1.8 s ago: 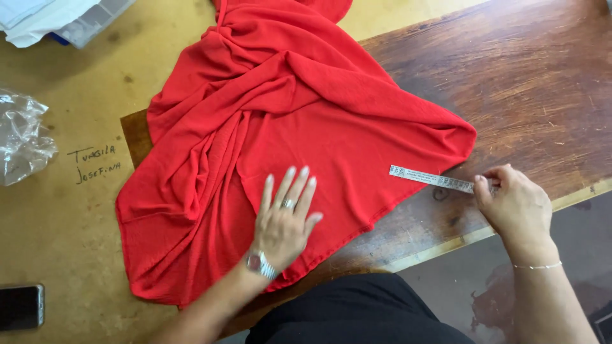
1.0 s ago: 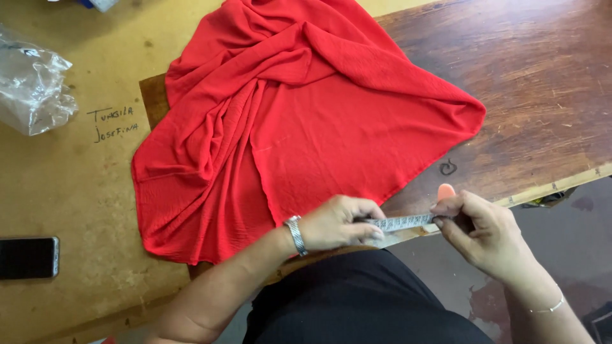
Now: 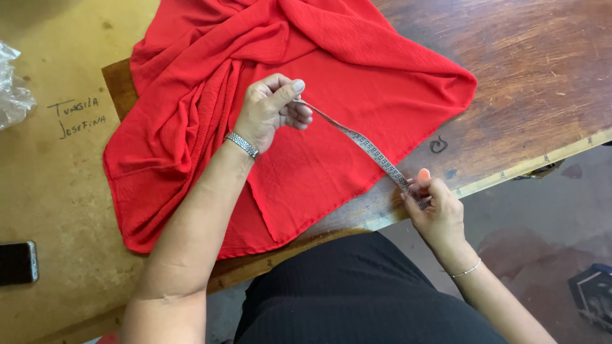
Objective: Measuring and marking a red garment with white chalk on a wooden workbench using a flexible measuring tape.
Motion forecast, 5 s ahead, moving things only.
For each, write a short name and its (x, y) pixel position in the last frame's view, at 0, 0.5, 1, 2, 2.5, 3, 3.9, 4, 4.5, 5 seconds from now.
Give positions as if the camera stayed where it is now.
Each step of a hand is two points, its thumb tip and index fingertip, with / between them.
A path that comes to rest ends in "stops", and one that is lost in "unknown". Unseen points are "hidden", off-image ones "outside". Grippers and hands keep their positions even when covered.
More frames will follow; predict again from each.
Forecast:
white measuring tape: (361, 140) (366, 137) (347, 147) (358, 160) (357, 162) (359, 163) (356, 162) (355, 160) stops
pinkish tailor's chalk: (424, 176) (434, 166) (403, 187) (415, 202) (415, 198) (424, 190) (366, 131) (335, 117) (269, 118) (304, 97)
left hand: (302, 82)/(298, 94) (298, 79)/(285, 79) (305, 91)/(300, 86) (366, 186)/(369, 180) (362, 183)/(368, 176) (359, 185)/(369, 177) (345, 173)/(338, 128) (344, 175)/(338, 130) (341, 176)/(331, 136) (341, 180)/(337, 128)
right hand: (405, 194)/(412, 191) (444, 194)/(441, 179) (388, 204)/(392, 196) (402, 221)/(404, 211) (403, 217)/(403, 207) (410, 210)/(414, 201) (373, 139)/(371, 119) (339, 117)/(338, 109) (275, 111)/(275, 113) (313, 88)/(309, 90)

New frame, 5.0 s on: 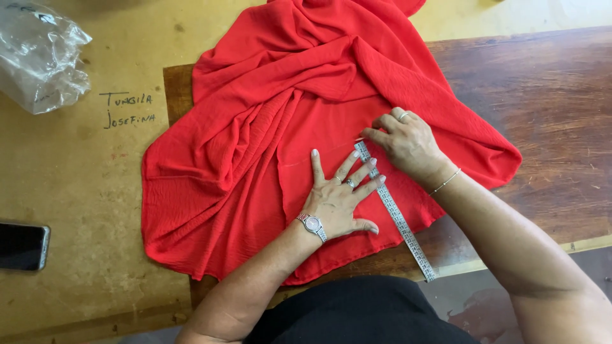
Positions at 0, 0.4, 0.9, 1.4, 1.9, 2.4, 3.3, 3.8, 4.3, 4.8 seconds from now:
pinkish tailor's chalk: (360, 140) (382, 165) (409, 194) (425, 186) (432, 230) (433, 229) (358, 143) (338, 148) (329, 152) (347, 134)
left hand: (380, 229)/(385, 176) (380, 224)/(383, 176) (380, 223)/(386, 178) (388, 228)/(382, 177) (396, 214)/(384, 176) (404, 223)/(384, 172) stops
right hand: (372, 134)/(365, 133) (404, 184)/(401, 172) (389, 219)/(398, 198) (411, 206)/(415, 188) (413, 250)/(420, 235) (414, 251)/(420, 233) (368, 136)/(366, 141) (347, 144)/(347, 150) (341, 148)/(339, 152) (358, 130)/(359, 135)

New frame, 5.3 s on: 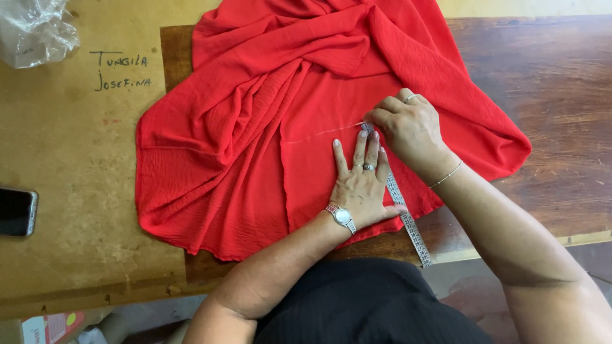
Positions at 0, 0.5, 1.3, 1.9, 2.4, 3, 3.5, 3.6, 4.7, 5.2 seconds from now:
red garment: (314, 122) (314, 122) (286, 144) (253, 131) (306, 130) (302, 138) (321, 132) (326, 132) (316, 122) (316, 122)
white measuring tape: (397, 197) (398, 197) (552, 181) (412, 201) (499, 231) (465, 169) (487, 168) (483, 173) (351, 222) (349, 205)
pinkish tailor's chalk: (361, 122) (416, 147) outside hidden hidden (441, 170) (489, 157) (482, 176) (389, 261) (381, 259)
left hand: (407, 211)/(383, 151) (407, 208)/(384, 150) (231, 252)/(220, 188) (307, 146)/(281, 93) (326, 130)/(303, 99) (342, 122)/(346, 94) (372, 87)/(367, 44) (357, 147)/(353, 106) (324, 173)/(322, 175) (350, 199)/(349, 176)
right hand: (370, 117)/(373, 124) (416, 155)/(414, 135) (589, 188)/outside (359, 79)/(366, 79) (534, 151)/(533, 152) (422, 196)/(429, 170) (480, 182)/(478, 159) (480, 201)/(470, 180) (380, 281)/(381, 278) (367, 278)/(369, 271)

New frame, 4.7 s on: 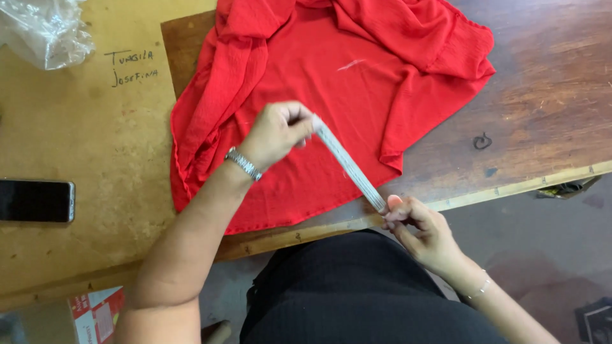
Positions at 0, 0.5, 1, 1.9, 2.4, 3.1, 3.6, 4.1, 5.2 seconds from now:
red garment: (311, 91) (311, 91) (311, 91) (311, 91) (311, 91) (311, 91) (311, 91) (311, 91) (294, 111)
white measuring tape: (351, 167) (350, 158) (350, 158) (346, 158) (346, 157) (345, 157) (350, 177) (341, 143) (478, 101)
pinkish tailor's chalk: (394, 202) (390, 209) (391, 213) (321, 100) (308, 99) (306, 96) (269, 116) (363, 146) hidden
left hand: (318, 123)/(317, 127) (349, 150)/(344, 126) (358, 176)/(337, 128) (355, 179)/(326, 115) (356, 177)/(327, 116) (356, 175)/(328, 116) (354, 172)/(324, 145) (351, 169)/(330, 115) (332, 115)/(331, 85)
right hand: (388, 222)/(389, 218) (379, 229)/(380, 221) (382, 233)/(383, 224) (329, 97)/(326, 97) (315, 93)/(315, 98) (317, 91)/(317, 95) (274, 109)/(279, 114) (352, 169)/(352, 158) (453, 102)/(479, 86)

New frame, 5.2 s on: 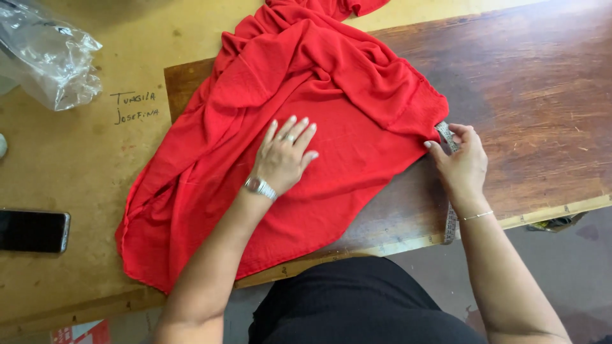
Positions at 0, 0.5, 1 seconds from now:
red garment: (282, 148) (298, 139) (284, 136)
white measuring tape: (450, 143) (478, 182) (323, 204)
left hand: (315, 154)/(314, 127) (343, 78)/(335, 51) (339, 212)/(335, 206)
right hand: (428, 144)/(451, 130) (477, 113)/(485, 101) (327, 215)/(320, 209)

